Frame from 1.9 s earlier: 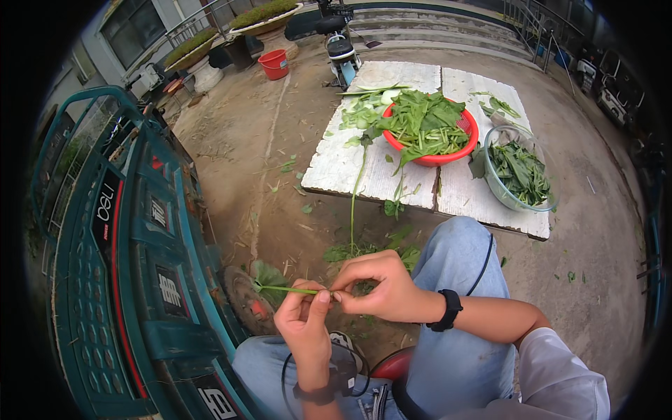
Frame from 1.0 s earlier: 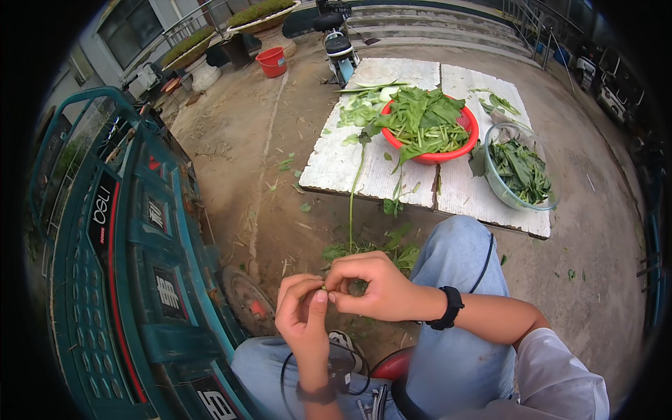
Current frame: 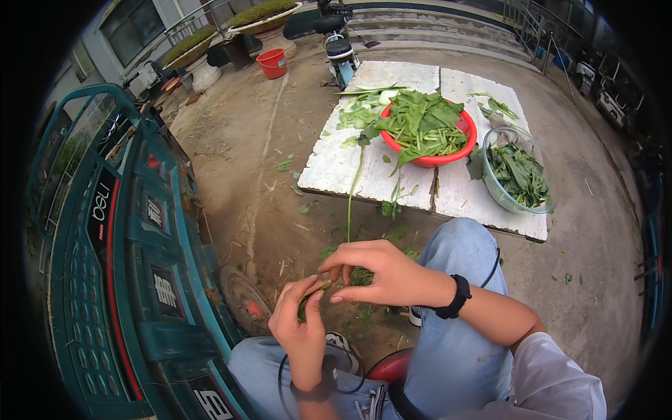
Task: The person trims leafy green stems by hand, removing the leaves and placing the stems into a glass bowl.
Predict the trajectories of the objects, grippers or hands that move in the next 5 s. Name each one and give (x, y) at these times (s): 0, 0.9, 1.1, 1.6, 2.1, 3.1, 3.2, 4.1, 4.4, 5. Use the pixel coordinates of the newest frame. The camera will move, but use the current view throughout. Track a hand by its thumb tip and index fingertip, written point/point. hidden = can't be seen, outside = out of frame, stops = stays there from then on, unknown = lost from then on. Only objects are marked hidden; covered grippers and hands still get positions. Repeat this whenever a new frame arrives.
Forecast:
green stem with a leaf: (318, 290) (333, 286) (336, 290) (337, 308) (330, 292) (335, 294) (336, 296) (334, 303) (328, 301) (326, 305)
left hand: (315, 289)/(310, 281) (332, 294)/(326, 288) (335, 297)/(329, 291) (335, 309)/(330, 303) (322, 302)/(315, 298) (333, 301)/(323, 292) (333, 303)/(326, 293) (329, 304)/(323, 297) (323, 303)/(317, 295) (316, 303)/(309, 294)
right hand: (335, 294)/(339, 282) (343, 294)/(345, 283) (344, 293)/(347, 286) (346, 306)/(343, 302) (344, 288)/(338, 281) (342, 295)/(339, 288) (342, 296)/(341, 290) (342, 301)/(341, 297) (337, 302)/(331, 290) (339, 307)/(336, 300)

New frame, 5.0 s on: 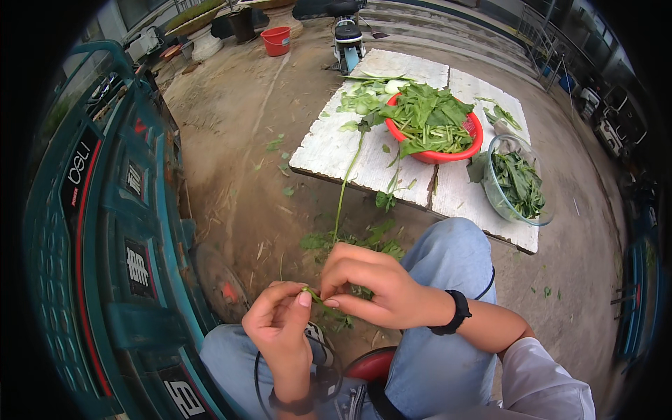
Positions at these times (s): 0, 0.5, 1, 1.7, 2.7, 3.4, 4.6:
green stem with a leaf: (317, 299) (312, 304) (312, 305) (328, 297) (331, 302) (326, 300) (329, 320)
left hand: (305, 295)/(298, 284) (258, 286)/(257, 277) (282, 291)/(280, 282) (319, 299)/(315, 287) (324, 298)/(317, 289) (322, 302)/(318, 292) (323, 305)/(323, 294)
right hand: (332, 302)/(329, 294) (378, 266)/(381, 256) (351, 269)/(350, 262) (336, 291)/(340, 283) (334, 299)/(336, 288) (339, 295)/(337, 288) (339, 303)/(339, 292)

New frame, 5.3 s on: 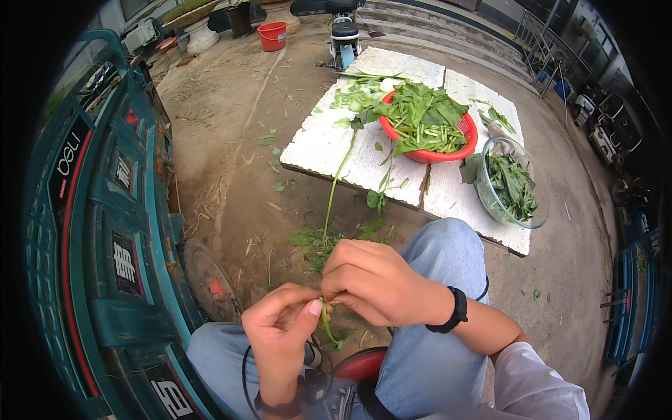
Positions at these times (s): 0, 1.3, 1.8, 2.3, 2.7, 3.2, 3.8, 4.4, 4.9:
green stem with a leaf: (326, 320) (316, 301) (324, 283) (325, 301) (316, 311) (320, 304) (320, 305) (317, 303) (317, 297)
left hand: (318, 303)/(317, 293) (304, 290)/(297, 282) (317, 293)/(312, 286) (315, 297)/(308, 294) (315, 303)/(310, 300) (314, 303)/(308, 298) (313, 302)/(307, 297) stops
right hand: (334, 304)/(333, 289) (333, 296)/(325, 273) (338, 284)/(338, 272) (333, 300)/(332, 289) (332, 311)/(328, 302) (337, 306)/(330, 293) (335, 304)/(326, 296) (330, 305)/(323, 295) (338, 287)/(333, 282)

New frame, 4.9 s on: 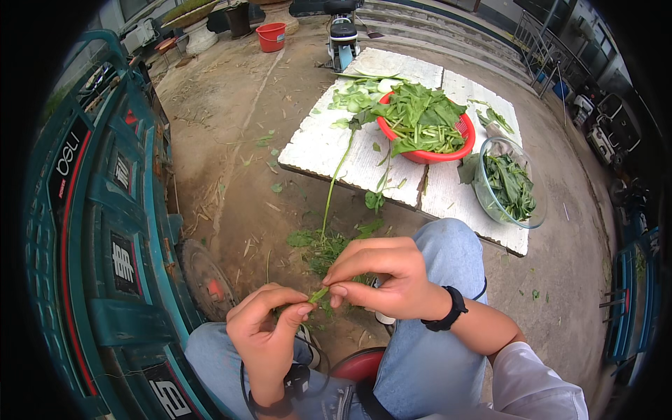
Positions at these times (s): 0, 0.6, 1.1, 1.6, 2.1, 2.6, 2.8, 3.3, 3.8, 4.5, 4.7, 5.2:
green stem with a leaf: (316, 297) (334, 290) (399, 267) (404, 258) (394, 265) (366, 299) (340, 309) (324, 321) (322, 318) (329, 304) stops
left hand: (309, 302)/(301, 297) (328, 288)/(323, 285) (393, 264)/(389, 258) (395, 256)/(391, 253) (398, 268)/(385, 263) (366, 302)/(356, 291) (340, 313)/(330, 301) (324, 320)/(312, 314) (329, 319)/(316, 314) (320, 315)/(313, 308) (317, 316)/(310, 308) (311, 317)/(304, 311)
right hand: (337, 287)/(331, 282) (444, 207)/(434, 209) (407, 281)/(401, 257) (417, 261)/(422, 252) (503, 187)/(514, 167) (372, 304)/(362, 300) (349, 310)/(345, 309) (327, 316)/(324, 317) (333, 322)/(328, 317) (340, 313)/(340, 306) (340, 310)/(341, 304) (344, 303)/(345, 299)

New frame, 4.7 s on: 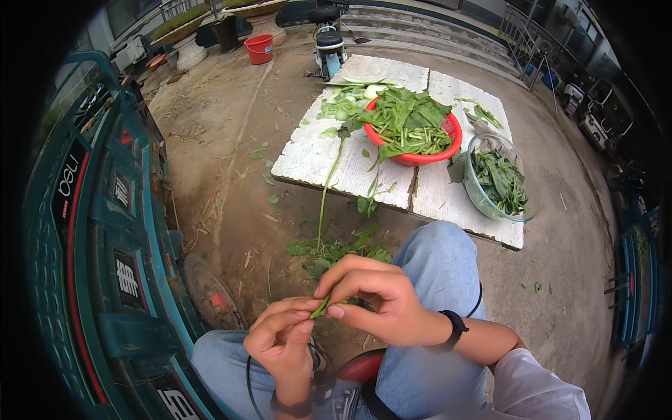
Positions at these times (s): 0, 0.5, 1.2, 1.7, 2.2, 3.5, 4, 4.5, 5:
green stem with a leaf: (321, 307) (320, 308) (313, 300) (304, 296) (287, 299) (319, 303) (325, 292) stops
left hand: (312, 319)/(305, 312) (305, 321)/(299, 315) (279, 313)/(277, 305) (263, 306)/(265, 302) (231, 306)/(235, 299) (317, 299)/(313, 291) (318, 298)/(316, 292) (324, 298)/(321, 294) (318, 297)/(314, 291)
right hand: (332, 312)/(333, 307) (336, 305)/(337, 302) (342, 288)/(342, 288) (340, 276)/(334, 279) (354, 257)/(352, 264) (324, 316)/(324, 304) (342, 291)/(339, 282) (336, 287)/(340, 282) (334, 291)/(331, 279)

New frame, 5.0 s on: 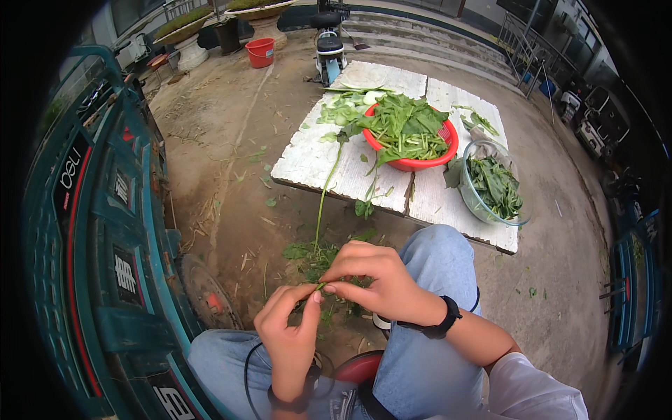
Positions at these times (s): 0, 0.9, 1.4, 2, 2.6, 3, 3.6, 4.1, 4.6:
green stem with a leaf: (319, 288) (314, 286) (315, 287) (297, 293) (288, 308) (316, 306) (323, 300) (343, 318) (330, 306)
left hand: (316, 295)/(312, 289) (310, 293)/(307, 287) (315, 296)/(309, 284) (279, 290)/(281, 282) (278, 284)/(271, 269) (316, 301)/(285, 288) (318, 300)/(297, 291) (335, 313)/(316, 316) (325, 303)/(294, 284)
right hand: (333, 289)/(330, 277) (371, 227)/(360, 227) (325, 287)/(325, 289) (321, 294)/(325, 295) (336, 282)/(341, 273) (335, 301)/(324, 285) (336, 298)/(337, 290) (357, 229)/(356, 234) (326, 280)/(326, 291)

